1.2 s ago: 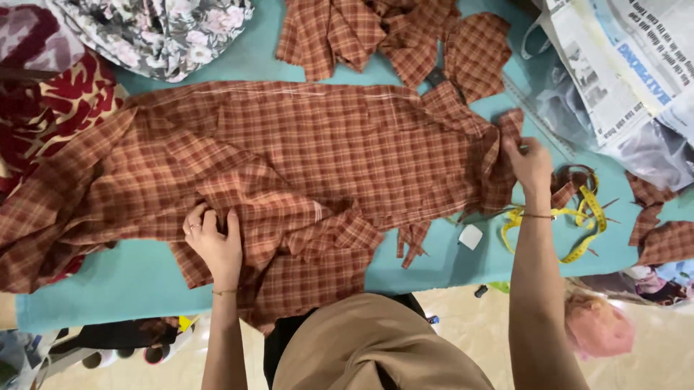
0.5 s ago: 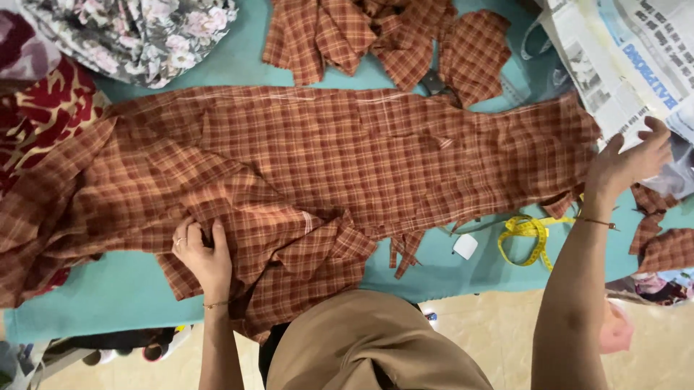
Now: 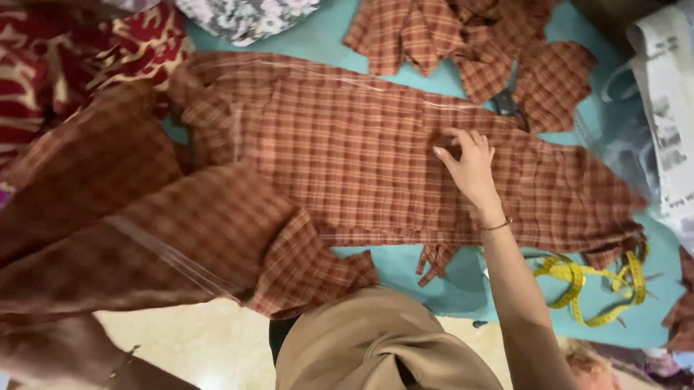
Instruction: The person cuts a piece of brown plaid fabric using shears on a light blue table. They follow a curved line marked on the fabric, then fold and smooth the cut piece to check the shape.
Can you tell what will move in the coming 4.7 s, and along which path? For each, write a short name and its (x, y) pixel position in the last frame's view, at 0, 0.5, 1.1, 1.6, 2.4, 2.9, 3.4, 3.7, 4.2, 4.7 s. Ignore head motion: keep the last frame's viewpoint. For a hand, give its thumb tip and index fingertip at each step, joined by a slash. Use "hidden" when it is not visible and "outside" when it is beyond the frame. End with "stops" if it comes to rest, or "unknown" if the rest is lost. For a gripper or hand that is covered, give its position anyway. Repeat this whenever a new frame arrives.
large loose brown plaid fabric piece: (152, 244) (152, 263) (153, 266) (149, 263) (186, 251) (95, 284) (6, 354) (163, 271) (301, 261) (388, 254)
small flat brown plaid fabric piece: hidden (391, 163) (444, 182) stops
small rounded brown plaid fabric piece: hidden hidden hidden hidden (509, 146) (520, 172) stops
left hand: outside/(1, 273) (47, 313)/(38, 290) (34, 304)/(35, 269) (41, 328)/(37, 289) (150, 239)/(139, 228) outside outside (210, 272)/(209, 260) (344, 238)/(352, 214) (318, 239)/(333, 222)
right hand: (437, 152)/(447, 137) (505, 129)/(502, 135) (468, 181)/(479, 164) (301, 201)/(290, 183) (469, 172)/(473, 152) (359, 166)/(360, 150) (116, 311)/(107, 258) (203, 335)/(211, 263) (440, 253)/(438, 233) (562, 264)/(567, 249)

